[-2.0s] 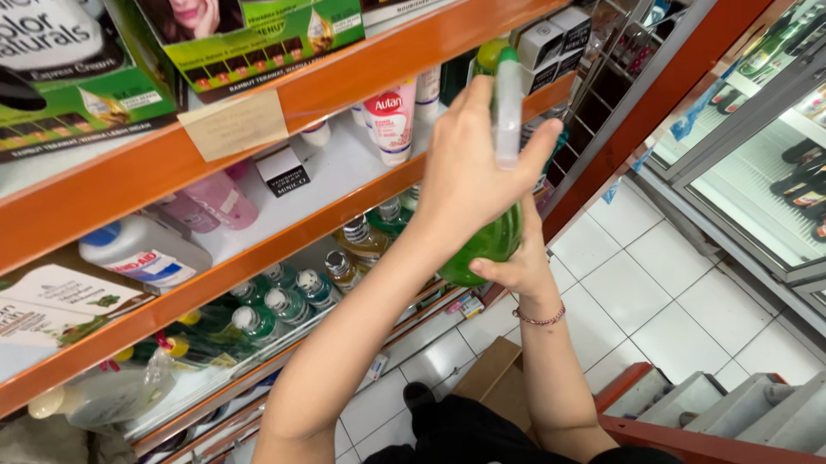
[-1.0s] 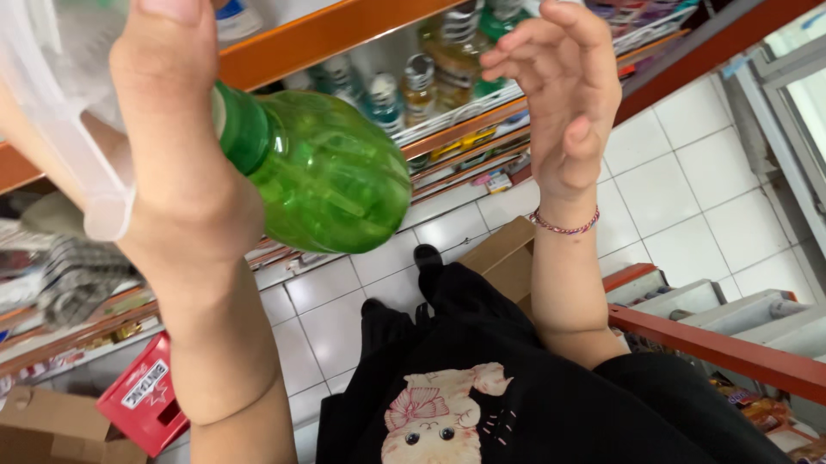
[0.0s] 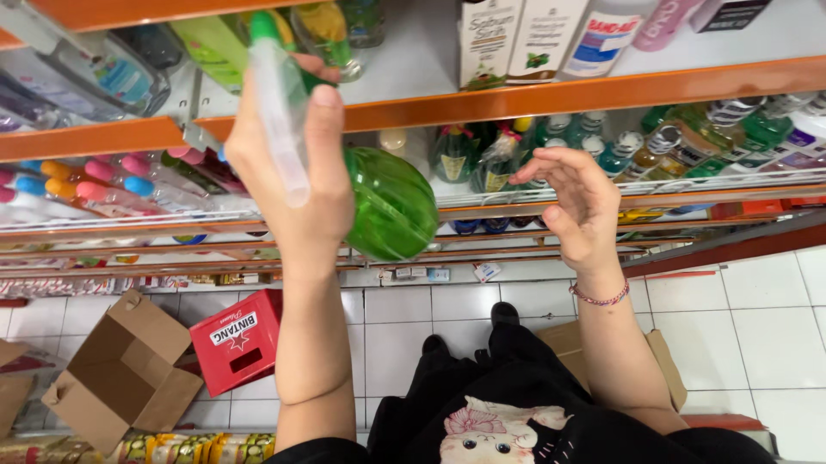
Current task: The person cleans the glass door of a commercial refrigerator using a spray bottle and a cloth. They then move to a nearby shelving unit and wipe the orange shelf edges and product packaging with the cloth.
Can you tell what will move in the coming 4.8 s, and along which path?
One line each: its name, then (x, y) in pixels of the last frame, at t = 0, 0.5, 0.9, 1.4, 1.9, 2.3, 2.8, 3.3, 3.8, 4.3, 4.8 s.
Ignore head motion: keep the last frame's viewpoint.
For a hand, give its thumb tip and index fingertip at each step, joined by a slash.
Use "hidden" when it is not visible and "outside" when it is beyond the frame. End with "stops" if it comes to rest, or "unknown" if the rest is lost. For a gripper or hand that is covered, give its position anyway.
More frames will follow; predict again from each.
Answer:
green spray bottle: (368, 191) (307, 255) (348, 264) (379, 252) (483, 252) (565, 264) (650, 331) outside outside outside outside
left hand: (322, 88)/(317, 69) (262, 263)/(252, 206) (326, 234)/(321, 208) (367, 183)/(359, 176) (515, 178)/(494, 160) (615, 228)/(589, 179) (618, 336)/(640, 294) (591, 447)/(613, 449) outside outside outside
right hand: (542, 209)/(539, 152) (425, 285)/(429, 218) (391, 330)/(406, 237) (382, 308)/(405, 229) (457, 304)/(498, 233) (518, 316)/(566, 245) (613, 361)/(685, 335) outside outside outside outside

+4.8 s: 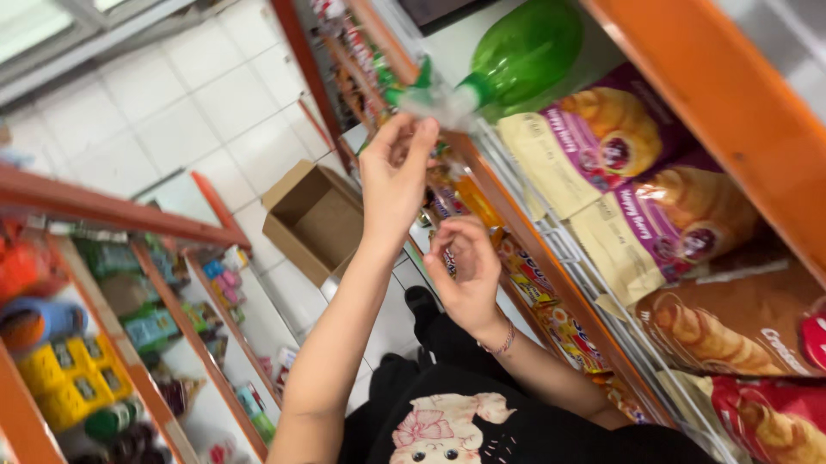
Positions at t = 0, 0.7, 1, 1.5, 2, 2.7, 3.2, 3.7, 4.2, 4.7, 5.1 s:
left hand: (429, 127)/(429, 120) outside outside outside outside outside unknown
right hand: (426, 256)/(441, 226) (207, 458)/(177, 450) outside outside outside outside unknown

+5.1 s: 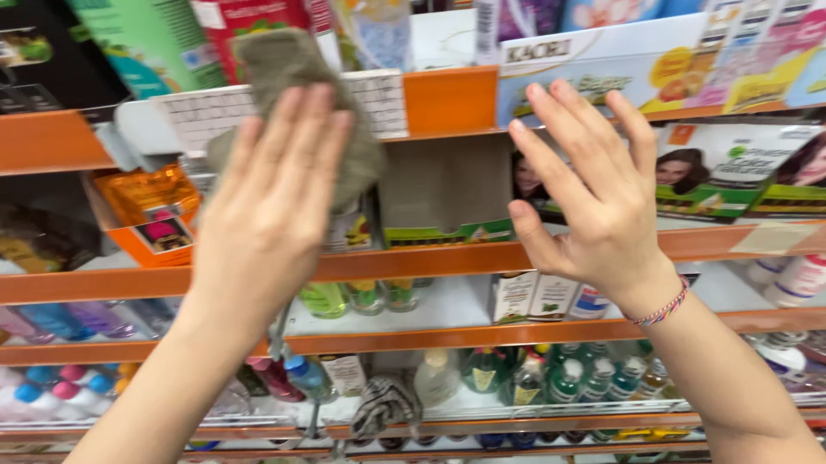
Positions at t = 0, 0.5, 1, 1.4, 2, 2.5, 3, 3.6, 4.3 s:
olive green cloth: (297, 129) (382, 138) (612, 106) (812, 76) outside outside outside outside (785, 228)
left hand: (302, 184)/(334, 109) (375, 186)/(424, 117) (613, 161)/(690, 84) outside outside outside outside outside (778, 281)/outside
right hand: (517, 190)/(521, 124) (529, 189)/(542, 131) (705, 220)/(730, 169) outside outside outside outside outside outside

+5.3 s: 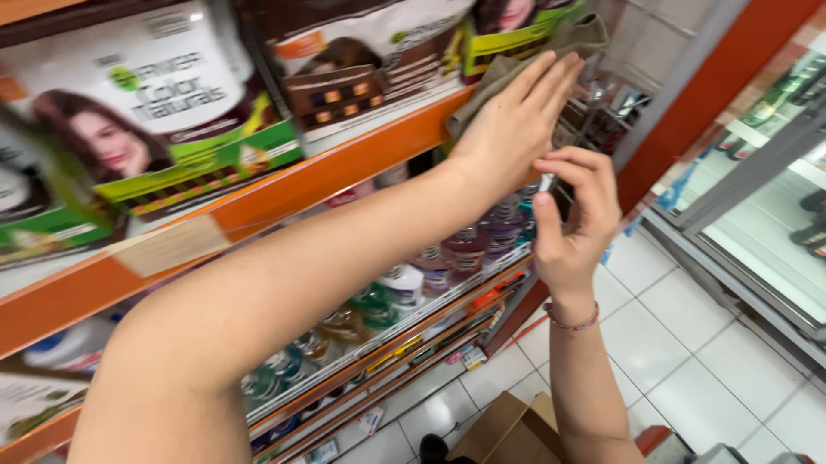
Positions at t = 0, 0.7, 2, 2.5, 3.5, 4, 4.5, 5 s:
olive green cloth: (523, 77) (165, 257) outside outside (26, 329) (124, 290) (264, 218) (253, 306)
left hand: (535, 143)/(569, 76) (209, 307)/(219, 238) outside outside (100, 365)/(30, 311) (152, 303)/(154, 253) (290, 264)/(297, 213) (275, 342)/(294, 297)
right hand: (537, 190)/(542, 167) (232, 314)/(230, 284) outside outside (183, 343)/(163, 355) (377, 266)/(390, 265) (392, 256)/(403, 252) (426, 276)/(434, 270)

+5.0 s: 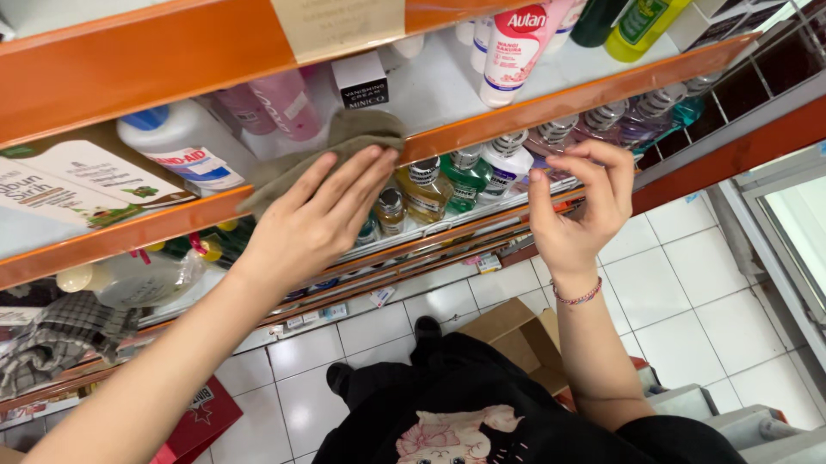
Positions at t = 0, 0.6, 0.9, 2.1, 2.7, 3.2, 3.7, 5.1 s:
olive green cloth: (333, 155) (435, 114) (463, 111) (617, 76) (510, 115) (389, 156) (193, 234) outside
left hand: (351, 203)/(382, 156) (447, 170)/(483, 134) (467, 164)/(514, 122) (625, 136)/(646, 101) (517, 182)/(558, 132) (408, 214)/(433, 157) (231, 271)/(246, 217) outside
right hand: (536, 168)/(554, 163) (525, 182)/(538, 176) (522, 188)/(535, 180) (505, 201)/(521, 185) (518, 193)/(530, 177) (488, 191)/(495, 181) (348, 237)/(350, 230) (172, 306)/(155, 303)

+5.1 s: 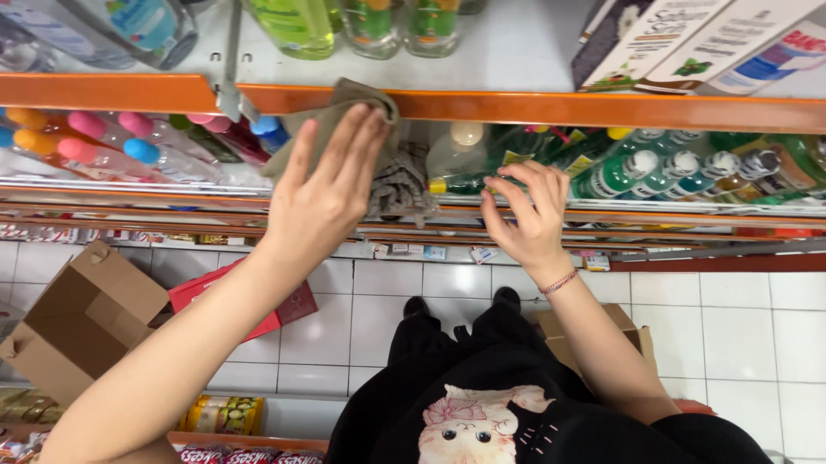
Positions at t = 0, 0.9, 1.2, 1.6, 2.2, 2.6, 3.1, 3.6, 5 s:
olive green cloth: (338, 129) (328, 241) (351, 246) (362, 241) (345, 259) (316, 268) (261, 248) hidden hidden
checkered cloth: (400, 184) (400, 184) (400, 184) (400, 184) (400, 184) (387, 179) (379, 284) (383, 224) hidden
yellow-capped green bottle in plastic wrap: (475, 186) (492, 178) (498, 179) (551, 177) (565, 170) stops
left hand: (351, 167)/(371, 118) (304, 265)/(329, 219) (323, 269)/(360, 229) (335, 261)/(374, 224) (332, 273)/(363, 240) (310, 282)/(326, 245) (262, 268)/(251, 228) (399, 317)/(371, 243) unknown
right hand: (489, 191)/(491, 182) (444, 197)/(442, 186) (460, 194)/(455, 189) (575, 168)/(576, 166) (491, 206)/(508, 197) (400, 208)/(402, 180) (403, 283)/(414, 248) (413, 233)/(420, 197) unknown

